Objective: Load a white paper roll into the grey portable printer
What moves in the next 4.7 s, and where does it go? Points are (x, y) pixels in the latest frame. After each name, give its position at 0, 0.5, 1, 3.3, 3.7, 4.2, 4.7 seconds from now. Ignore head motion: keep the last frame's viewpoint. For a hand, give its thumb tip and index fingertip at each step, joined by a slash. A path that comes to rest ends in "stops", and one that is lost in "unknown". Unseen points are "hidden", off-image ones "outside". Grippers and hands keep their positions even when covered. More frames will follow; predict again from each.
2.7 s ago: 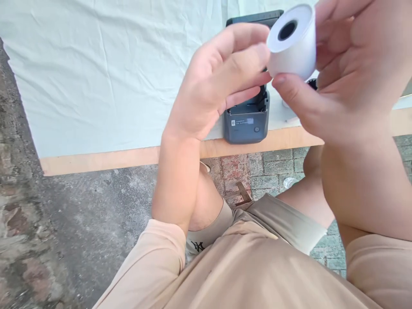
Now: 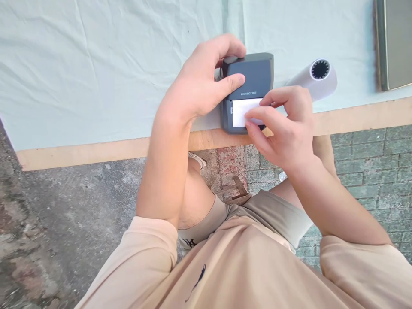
grey portable printer: (247, 93) (246, 92) (276, 74) (284, 49) (267, 33) (279, 30) (268, 29)
white paper roll with small black core: hidden hidden hidden hidden (400, 51) (360, 59) hidden
left hand: (239, 79)/(255, 63) (241, 71)/(211, 103) unknown
right hand: (251, 119)/(247, 123) (247, 99)/(260, 76) (275, 77)/(279, 61) unknown

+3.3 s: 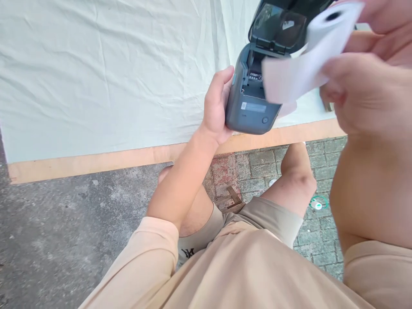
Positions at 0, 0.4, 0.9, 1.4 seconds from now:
grey portable printer: (256, 88) (245, 79) (251, 77) (245, 76)
white paper roll with small black core: hidden (327, 89) (306, 92) hidden
left hand: (232, 65)/(226, 99) (216, 57)/(247, 65) (220, 55)/(244, 62) (211, 54)/(232, 66)

